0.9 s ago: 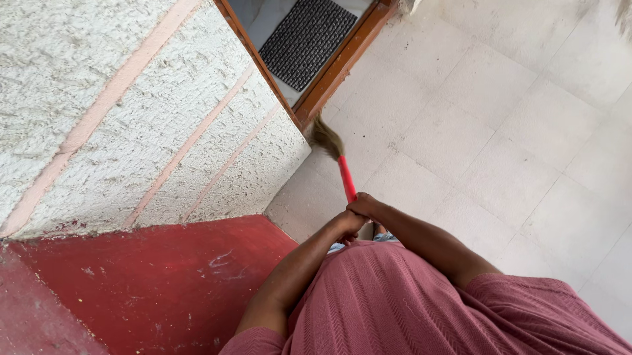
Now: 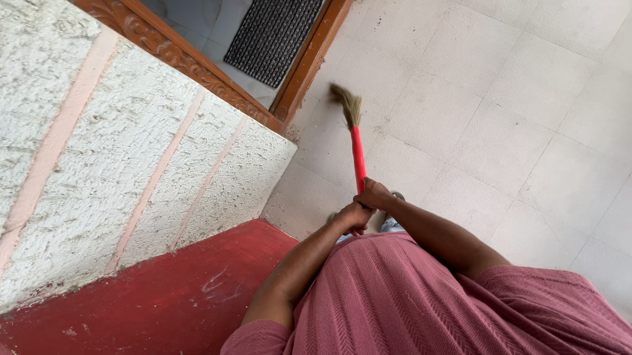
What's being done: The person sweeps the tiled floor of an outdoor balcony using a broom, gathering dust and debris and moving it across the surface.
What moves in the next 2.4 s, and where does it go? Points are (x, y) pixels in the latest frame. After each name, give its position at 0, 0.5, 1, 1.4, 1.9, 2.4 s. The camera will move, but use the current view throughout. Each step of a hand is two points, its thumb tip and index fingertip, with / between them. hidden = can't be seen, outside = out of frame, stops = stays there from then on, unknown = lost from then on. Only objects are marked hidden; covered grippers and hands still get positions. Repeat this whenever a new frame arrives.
grass broom with red handle: (357, 148) (377, 170) (413, 140) (425, 170) (426, 170) (481, 129)
left hand: (376, 206)/(370, 220) (405, 216)/(400, 225) (432, 216)/(428, 223) (437, 224)/(437, 232) (455, 230)/(448, 238) (446, 215)/(439, 221)
right hand: (355, 199)/(364, 185) (380, 210)/(386, 202) (406, 199)/(416, 172) (409, 209)/(415, 205) (423, 211)/(423, 208) (434, 188)/(459, 172)

